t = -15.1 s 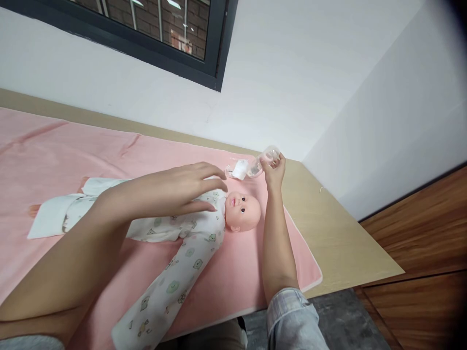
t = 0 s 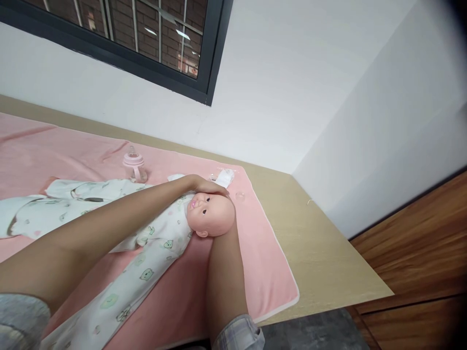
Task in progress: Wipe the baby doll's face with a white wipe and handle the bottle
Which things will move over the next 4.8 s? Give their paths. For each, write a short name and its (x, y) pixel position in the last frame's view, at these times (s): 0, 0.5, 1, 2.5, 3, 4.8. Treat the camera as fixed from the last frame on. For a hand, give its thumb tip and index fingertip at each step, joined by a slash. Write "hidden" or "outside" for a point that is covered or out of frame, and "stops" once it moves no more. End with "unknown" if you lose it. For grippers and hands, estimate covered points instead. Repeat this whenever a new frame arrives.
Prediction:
white wipe: (225, 178) (225, 178) (226, 175) (193, 202) (199, 213) (208, 198)

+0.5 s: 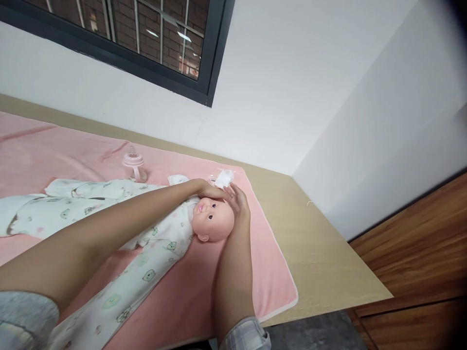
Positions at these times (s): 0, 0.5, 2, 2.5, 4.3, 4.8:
white wipe: (223, 179) (226, 176) (194, 203) (199, 214) (208, 199) (206, 211)
right hand: (232, 185)/(231, 184) (229, 186)/(228, 182) (229, 184)/(225, 178) (221, 186)/(217, 185) (221, 188)/(218, 185) unknown

